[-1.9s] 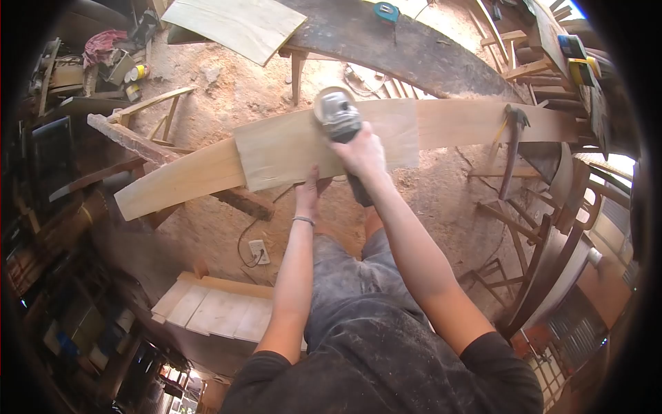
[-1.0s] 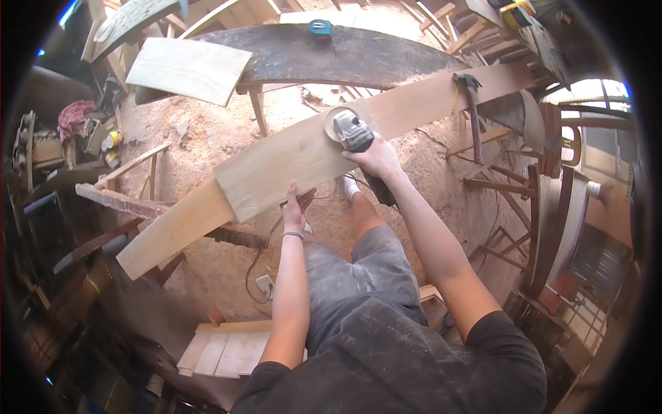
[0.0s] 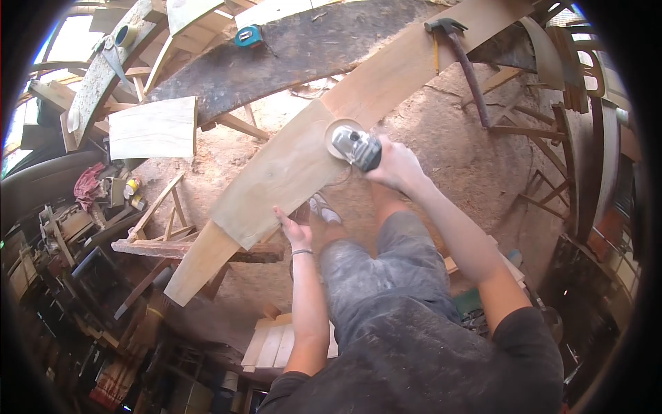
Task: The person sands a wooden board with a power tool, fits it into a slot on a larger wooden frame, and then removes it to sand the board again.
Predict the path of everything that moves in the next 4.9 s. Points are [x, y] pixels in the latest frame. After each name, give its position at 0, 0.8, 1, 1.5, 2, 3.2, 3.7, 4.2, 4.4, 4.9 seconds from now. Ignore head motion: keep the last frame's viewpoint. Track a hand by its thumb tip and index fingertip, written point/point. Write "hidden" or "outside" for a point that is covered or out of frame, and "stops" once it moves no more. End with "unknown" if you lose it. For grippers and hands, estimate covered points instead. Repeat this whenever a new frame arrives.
angle grinder with sanding disc: [365, 154] [430, 204] [430, 183] [392, 108] [297, 67] hidden hidden hidden hidden hidden
short pale wooden board: [281, 174] [283, 175] [283, 175] [283, 175] [283, 175] [414, 301] [459, 315] [441, 309] [438, 303] [436, 307]
left hand: [271, 209]/[283, 196] [369, 235]/[367, 231] [427, 254]/[422, 241] [425, 165]/[420, 161] [380, 110]/[363, 112] [430, 313]/[423, 303] [471, 324]/[464, 318] [449, 308]/[449, 303] [445, 302]/[445, 296] [443, 308]/[444, 300]
right hand: [362, 168]/[377, 143] [414, 211]/[426, 202] [423, 174]/[422, 172] [403, 85]/[372, 107] [314, 81]/[304, 59] [418, 311]/[417, 305] [456, 333]/[454, 327] [440, 323]/[439, 316] [435, 316]/[434, 308] [434, 317]/[434, 309]

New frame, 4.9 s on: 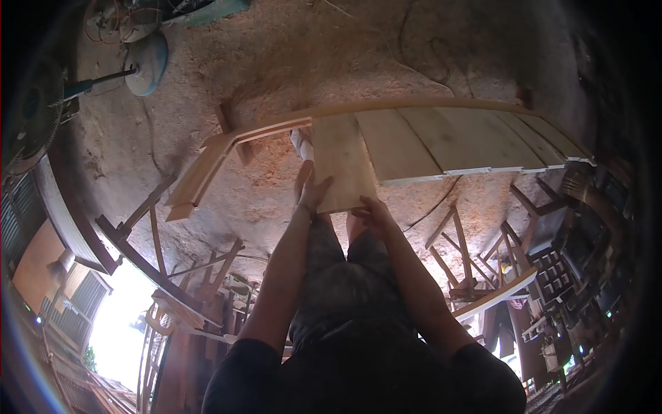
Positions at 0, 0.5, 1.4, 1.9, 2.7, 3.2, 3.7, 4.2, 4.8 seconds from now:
short pale wooden board: [342, 162] [342, 155] [340, 158] [332, 167] [329, 155] [333, 145] [332, 154] [336, 155] [342, 154]
left hand: [333, 177]/[322, 165] [327, 162]/[321, 157] [325, 161]/[320, 159] [315, 172]/[311, 170] [316, 161]/[311, 157] [320, 148]/[310, 144] [318, 158]/[310, 158] [321, 164]/[318, 161] [327, 159]/[324, 155]
right hand: [362, 197]/[358, 199] [359, 180]/[353, 186] [356, 182]/[348, 188] [347, 191]/[340, 196] [345, 181]/[339, 189] [346, 162]/[342, 172] [350, 178]/[345, 187] [353, 176]/[349, 183] [360, 171]/[354, 175]

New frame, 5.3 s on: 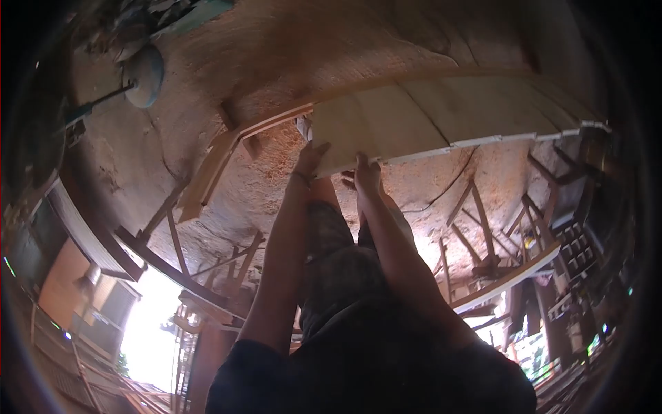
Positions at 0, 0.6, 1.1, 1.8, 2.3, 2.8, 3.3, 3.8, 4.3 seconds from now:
short pale wooden board: [342, 135] [335, 139] [330, 145] [251, 241] [334, 183] [345, 145] [346, 147] [345, 140] [342, 131]
left hand: [326, 142]/[324, 139] [326, 137]/[319, 134] [343, 155]/[341, 144] [201, 306]/[200, 295] [257, 196]/[244, 185] [336, 170]/[328, 160] [334, 166]/[323, 160] [331, 157]/[324, 152] [323, 146]/[322, 144]
right hand: [358, 149]/[353, 157] [364, 147]/[360, 156] [360, 148]/[352, 158] [343, 177]/[345, 155] [364, 215]/[363, 203] [362, 180]/[363, 181] [359, 175]/[358, 177] [358, 164]/[358, 169] [353, 146]/[350, 153]

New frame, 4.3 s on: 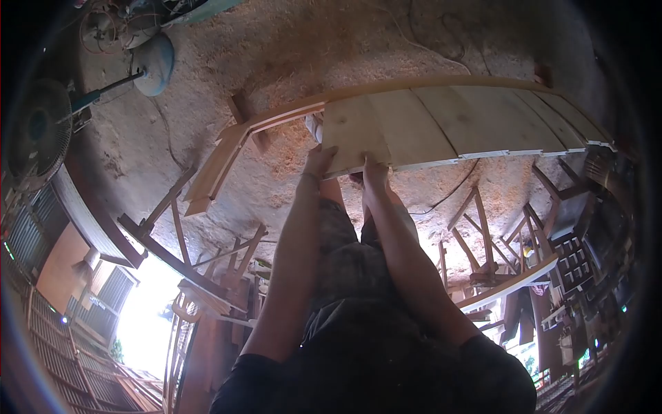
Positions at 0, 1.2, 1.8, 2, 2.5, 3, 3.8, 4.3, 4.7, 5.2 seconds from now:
short pale wooden board: [354, 135] [348, 133] [335, 141] [334, 146] [334, 146] [334, 144] [418, 260] [457, 343] [446, 341] [446, 333]
left hand: [334, 147]/[333, 145] [345, 141]/[341, 142] [361, 152]/[347, 145] [358, 151]/[342, 148] [359, 147]/[343, 146] [364, 159]/[363, 139] [396, 239]/[405, 225] [473, 355]/[477, 335] [450, 349]/[457, 337] [442, 333]/[446, 333]
right hand: [364, 151]/[360, 157] [368, 146]/[364, 151] [370, 139]/[364, 146] [362, 144]/[365, 158] [372, 168]/[378, 154] [366, 159]/[362, 145] [411, 317]/[409, 303] [370, 337]/[369, 330] [380, 340]/[378, 335] [416, 336]/[412, 339]

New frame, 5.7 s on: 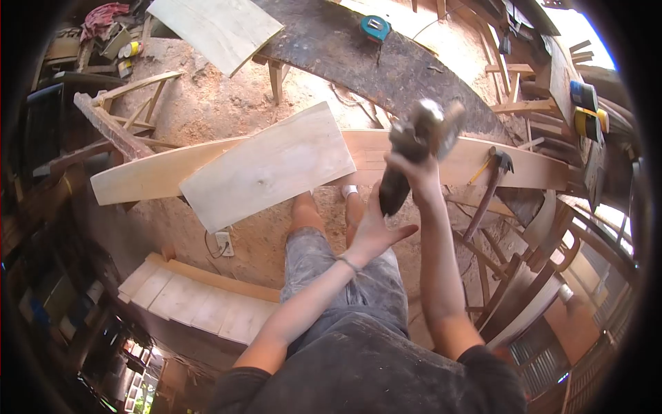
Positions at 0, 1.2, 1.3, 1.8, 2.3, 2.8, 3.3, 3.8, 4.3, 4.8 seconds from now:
angle grinder with sanding disc: [412, 150] [374, 208] [372, 206] [371, 204] [395, 191] [370, 207] [363, 209] [384, 206] [368, 201] [365, 201]
left hand: [412, 218]/[385, 185] [278, 132]/[258, 118] [279, 132]/[259, 117] unknown
right hand: [388, 156]/[397, 135] [369, 226]/[384, 207] [368, 224]/[384, 206] [368, 223]/[384, 203] [385, 206]/[403, 191] [366, 224]/[383, 205] [360, 226]/[378, 206] [373, 221]/[393, 207] [358, 217]/[380, 202] [344, 214]/[367, 201]

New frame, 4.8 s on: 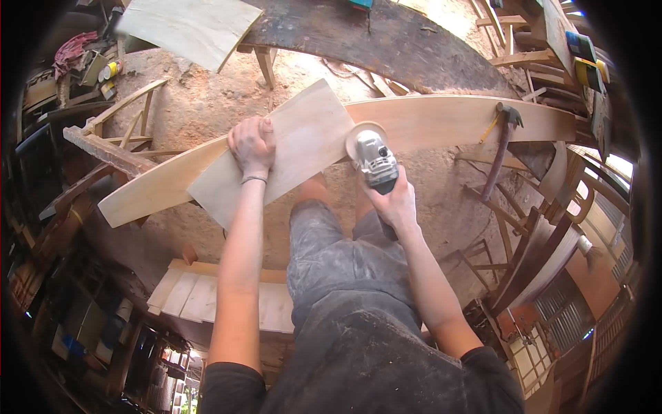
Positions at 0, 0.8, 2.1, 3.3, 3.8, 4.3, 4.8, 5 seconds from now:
angle grinder with sanding disc: [381, 173] [317, 128] [435, 192] [427, 188] [422, 138] [430, 147] [421, 130] [427, 154]
short pale wooden board: [276, 153] [262, 158] [286, 151] [344, 145] [343, 149] [344, 142] stops
left hand: [269, 119]/[263, 122] [260, 119]/[260, 121] [267, 127]/[256, 110] [332, 116]/[320, 103] [337, 115]/[326, 106] stops
right hand: [361, 190]/[382, 173] [306, 145]/[337, 122] [420, 193]/[437, 189] [422, 207]/[437, 190] [414, 157]/[434, 144] [421, 161]/[440, 151] [413, 146]/[433, 137] [418, 168]/[439, 161]

